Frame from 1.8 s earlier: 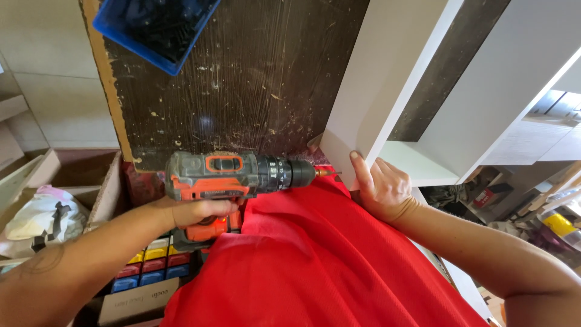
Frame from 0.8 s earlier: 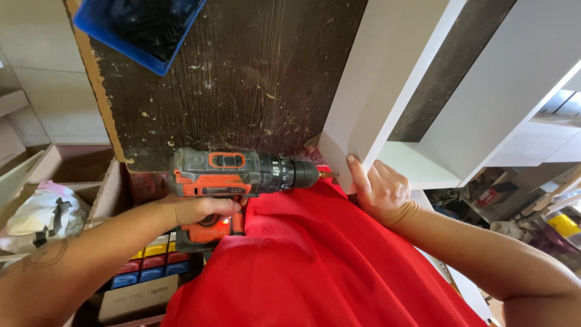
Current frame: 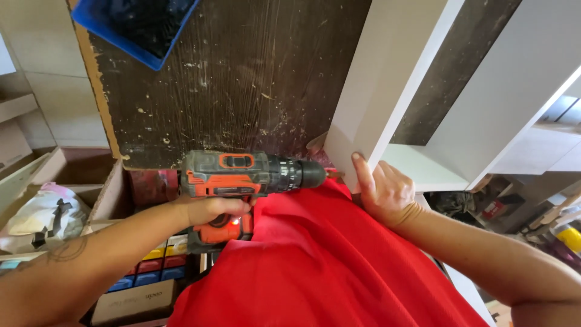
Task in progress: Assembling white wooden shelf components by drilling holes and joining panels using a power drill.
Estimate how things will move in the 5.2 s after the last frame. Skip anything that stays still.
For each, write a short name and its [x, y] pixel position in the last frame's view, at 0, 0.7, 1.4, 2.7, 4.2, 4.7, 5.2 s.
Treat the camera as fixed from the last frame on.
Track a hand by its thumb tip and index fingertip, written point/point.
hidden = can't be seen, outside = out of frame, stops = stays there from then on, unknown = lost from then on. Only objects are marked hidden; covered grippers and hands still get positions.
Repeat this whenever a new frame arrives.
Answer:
long narrow white board: [392, 80] [392, 82] [382, 86] [377, 86] stops
left hand: [252, 204]/[237, 213] [264, 206]/[246, 216] [264, 208]/[245, 221] [261, 204]/[245, 215] stops
right hand: [361, 177]/[353, 155] [366, 177]/[361, 153] [364, 183]/[367, 151] [365, 180]/[362, 153] stops

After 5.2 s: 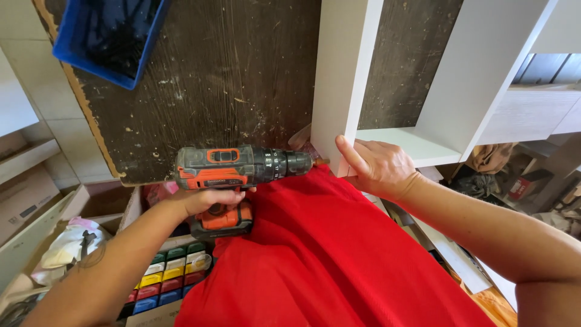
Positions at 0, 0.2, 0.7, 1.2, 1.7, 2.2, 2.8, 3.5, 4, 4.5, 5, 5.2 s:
orange and grey cordless drill: [227, 170] [226, 167] [225, 165] [224, 166] [220, 168] stops
long narrow white board: [343, 74] [343, 75] [343, 75] [353, 70] [342, 66] [344, 65] [345, 63] [344, 61] [344, 59] [341, 60] stops
left hand: [248, 197]/[231, 208] [249, 198]/[233, 210] [246, 200]/[234, 213] [236, 198]/[234, 203] [234, 197]/[234, 203] [234, 192]/[232, 198] [233, 195]/[233, 197] [236, 193]/[231, 199] [236, 199]/[232, 204] [233, 198]/[232, 201] stops

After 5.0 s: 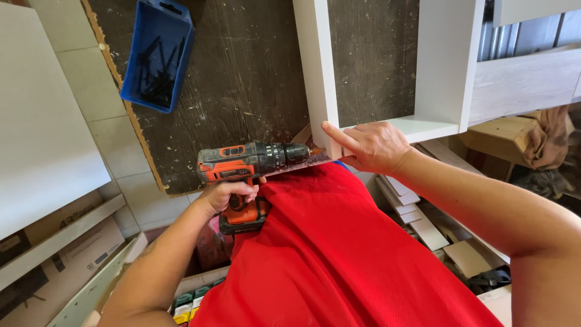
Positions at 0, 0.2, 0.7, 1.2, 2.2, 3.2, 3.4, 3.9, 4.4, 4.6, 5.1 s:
orange and grey cordless drill: [237, 164] [237, 166] [238, 165] [238, 165] [239, 166] [239, 164] [239, 165] [224, 164] [200, 190] [188, 212] [184, 250]
long narrow white board: [318, 64] [317, 64] [318, 64] [317, 63] [318, 65] [320, 66] [320, 67] [306, 65] [278, 51] [251, 62] [235, 47]
left hand: [253, 191]/[254, 194] [254, 191]/[254, 194] [258, 190]/[254, 198] [258, 190]/[253, 200] [259, 189]/[254, 196] [257, 188]/[247, 200] [256, 190]/[246, 201] [240, 192]/[229, 205] [219, 222]/[215, 226] [206, 251]/[198, 250] [186, 273]/[172, 269]
right hand: [338, 154]/[323, 125] [338, 154]/[323, 125] [340, 152]/[325, 125] [340, 152]/[325, 125] [339, 156]/[324, 123] [346, 152]/[327, 126] [345, 153]/[327, 121] [323, 123]/[305, 110] [275, 120]/[273, 122] [249, 144]/[241, 143] [239, 166]/[179, 162]

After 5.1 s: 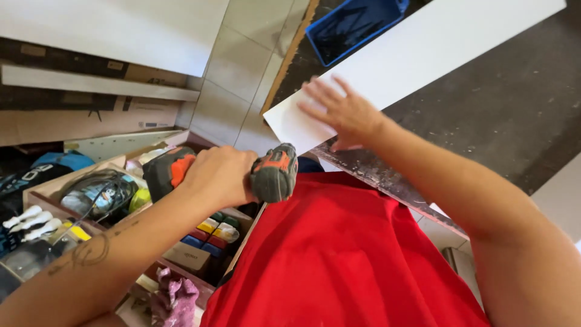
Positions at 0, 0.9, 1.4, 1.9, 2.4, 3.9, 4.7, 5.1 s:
orange and grey cordless drill: [268, 173] [223, 170] [224, 170] [224, 172] [219, 166] [198, 139] [200, 146] [199, 134]
long narrow white board: [422, 59] [390, 70] [384, 73] [384, 74] [383, 73] [378, 74] stops
left hand: [260, 190]/[247, 178] [217, 180]/[212, 172] [226, 182]/[217, 177] [224, 184]/[219, 180] [215, 186]/[206, 176] [196, 160]/[186, 158] [196, 158]/[194, 155] [205, 150]/[203, 153]
right hand: [336, 147]/[303, 109] [297, 141]/[272, 101] stops

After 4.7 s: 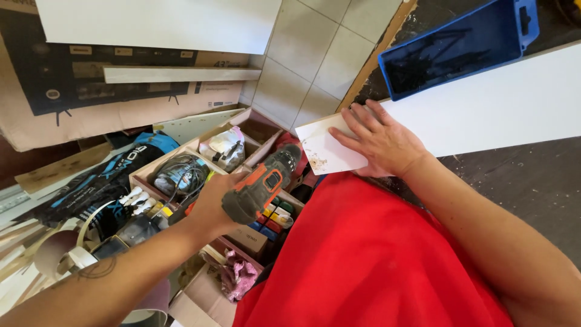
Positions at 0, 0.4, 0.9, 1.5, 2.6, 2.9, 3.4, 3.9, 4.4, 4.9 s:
orange and grey cordless drill: [259, 186] [258, 183] [261, 186] [262, 184] [268, 179] [267, 177] [272, 179] [204, 208] [225, 202] [228, 231]
long narrow white board: [472, 114] [472, 112] [467, 113] [467, 112] [469, 114] [466, 115] [477, 115] [471, 118] [474, 120] [489, 126]
left hand: [255, 201]/[254, 193] [262, 201]/[261, 200] [259, 203]/[258, 192] [262, 200]/[260, 192] [268, 188]/[266, 190] [265, 185]/[261, 196] [271, 201]/[267, 187] [220, 215]/[221, 198] [238, 222]/[236, 202] [248, 243]/[248, 234]
right hand: [354, 171]/[335, 133] [357, 172]/[335, 133] [355, 172]/[335, 133] [354, 172]/[335, 134] [356, 173]/[335, 134] [355, 173]/[334, 134] [355, 172]/[335, 132] [314, 188]/[311, 143] [334, 181]/[338, 186] [358, 178]/[357, 173]

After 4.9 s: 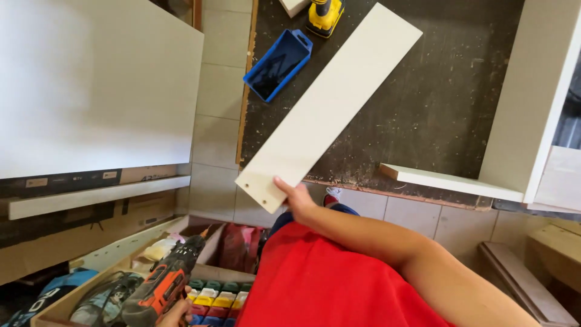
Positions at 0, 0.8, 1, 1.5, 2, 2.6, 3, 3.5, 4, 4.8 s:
orange and grey cordless drill: [163, 283] [128, 248] [126, 259] [151, 311] [162, 301] [173, 235] [182, 196] [179, 182] [178, 175] [178, 169]
long narrow white board: [331, 104] [335, 83] [187, 144] [290, 144] [342, 134] [332, 129] [324, 116] [325, 117] [330, 118] [331, 119]
left hand: [190, 290]/[189, 282] [148, 265]/[148, 254] [149, 271]/[149, 262] [180, 315]/[176, 321] [193, 305]/[191, 311] [187, 252]/[180, 250] [183, 214]/[175, 209] [174, 203]/[173, 191] [174, 195]/[171, 187] [173, 184]/[172, 186]
right hand: [272, 177]/[275, 183] [412, 213]/[420, 198] [364, 186]/[372, 170] [373, 122]/[365, 116] [412, 110]/[400, 107] [371, 100]/[375, 74] [281, 173]/[246, 137] [270, 170]/[241, 138] [274, 172]/[247, 141] [274, 171]/[248, 142]

